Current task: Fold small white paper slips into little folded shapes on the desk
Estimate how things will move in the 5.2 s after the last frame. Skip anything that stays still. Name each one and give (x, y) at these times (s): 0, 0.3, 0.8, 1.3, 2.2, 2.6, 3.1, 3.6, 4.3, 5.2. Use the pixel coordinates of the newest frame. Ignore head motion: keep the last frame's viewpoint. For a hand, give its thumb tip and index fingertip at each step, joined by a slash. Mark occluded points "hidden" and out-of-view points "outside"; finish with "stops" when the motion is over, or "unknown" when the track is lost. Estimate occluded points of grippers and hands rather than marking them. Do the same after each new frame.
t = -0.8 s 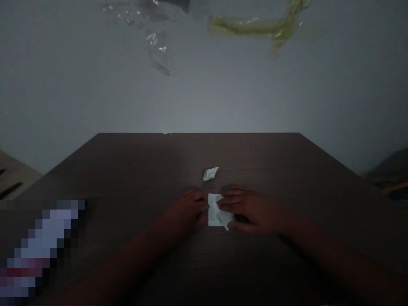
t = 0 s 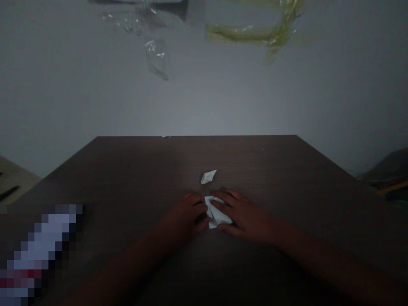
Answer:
right hand: (217, 230)/(209, 202) (214, 232)/(207, 203) (212, 232)/(207, 203) (223, 229)/(214, 216) (223, 231)/(212, 218) (222, 230)/(212, 219) stops

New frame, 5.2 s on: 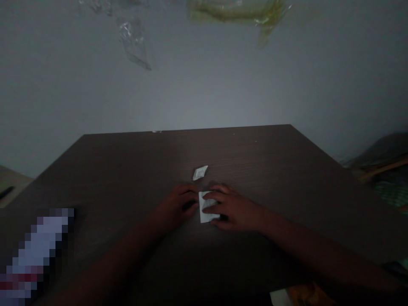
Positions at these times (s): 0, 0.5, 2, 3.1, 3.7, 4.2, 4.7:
left hand: (195, 205)/(200, 203) (198, 209)/(205, 202) (204, 214)/(204, 203) (203, 213)/(210, 200) (206, 216)/(211, 201) stops
right hand: (212, 224)/(202, 214) (212, 225)/(202, 214) (215, 197)/(214, 199) (218, 200)/(220, 193) (221, 220)/(220, 202) (219, 195)/(220, 192) (221, 207)/(223, 202)

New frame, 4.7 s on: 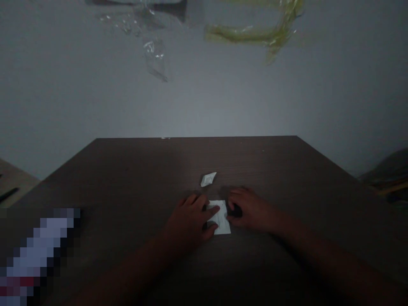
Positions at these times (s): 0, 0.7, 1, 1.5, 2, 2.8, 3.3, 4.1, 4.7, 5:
small white paper slip: (219, 218) (218, 219) (219, 219) (218, 217) (217, 218) (218, 214) (217, 213) (216, 212) (213, 208) (214, 209)
left hand: (214, 226)/(218, 210) (213, 226)/(218, 210) (211, 226)/(218, 210) (211, 226)/(218, 209) (211, 227)/(218, 210) (210, 225)/(214, 226) (210, 226)/(213, 225) (208, 223)/(212, 224) (201, 214)/(206, 214) (206, 216)/(208, 222)
right hand: (230, 217)/(232, 212) (231, 230)/(233, 225) (227, 204)/(232, 203) (231, 232)/(233, 224) (228, 214)/(227, 206) (222, 222)/(220, 227) (221, 220)/(219, 227) (222, 216)/(220, 223) (224, 209)/(221, 214) (223, 211)/(217, 214)

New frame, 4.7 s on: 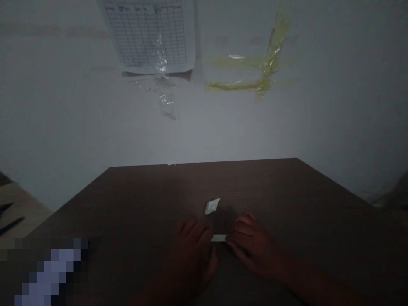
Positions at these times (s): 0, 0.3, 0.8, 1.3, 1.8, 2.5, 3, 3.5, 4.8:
left hand: (206, 246)/(212, 245) (212, 248)/(214, 255) (211, 247)/(214, 254) (215, 254)/(217, 256) (206, 252)/(209, 253) (217, 251)/(218, 257) (216, 249)/(218, 252) (218, 250)/(220, 255) (214, 250)/(215, 255)
right hand: (230, 240)/(228, 246) (229, 242)/(223, 245) (236, 235)/(233, 239) (225, 247)/(226, 254) (229, 244)/(226, 249) (231, 246)/(224, 249) (234, 237)/(231, 242) (236, 237)/(236, 245) (235, 229)/(230, 230)

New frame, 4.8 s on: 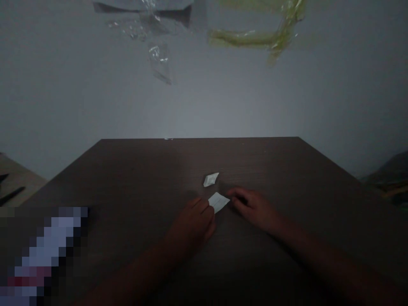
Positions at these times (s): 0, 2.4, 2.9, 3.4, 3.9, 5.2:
small white paper slip: (218, 202) (213, 211) (213, 212) (212, 211) (211, 215) (212, 216)
left hand: (211, 218)/(212, 221) (194, 225)/(207, 231) (193, 222)/(205, 230) (199, 216)/(208, 218) (202, 214)/(211, 201) (208, 220)/(212, 217)
right hand: (232, 201)/(226, 201) (220, 220)/(209, 220) (217, 220)/(209, 221) (217, 221)/(208, 220) (217, 228)/(210, 227) (218, 230)/(208, 226)

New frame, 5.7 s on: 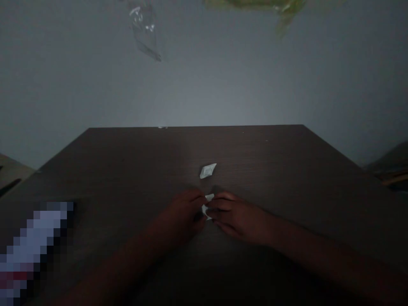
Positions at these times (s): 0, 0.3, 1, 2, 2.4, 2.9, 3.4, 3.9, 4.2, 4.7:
small white paper slip: (207, 207) (209, 208) (209, 209) (209, 210) (208, 210) (210, 209) (214, 212) stops
left hand: (200, 217)/(209, 207) (201, 216)/(208, 214) (203, 213)/(203, 214) (200, 216)/(205, 213) (198, 217)/(204, 200) (202, 218)/(204, 223) (209, 221)/(211, 221) stops
right hand: (213, 223)/(203, 220) (215, 213)/(206, 214) (213, 214)/(211, 209) (215, 223)/(214, 210) (215, 221)/(214, 210) (215, 202)/(213, 204) (220, 211)/(217, 206) (222, 208)/(223, 205) (221, 208)/(225, 207) (222, 197)/(231, 201)

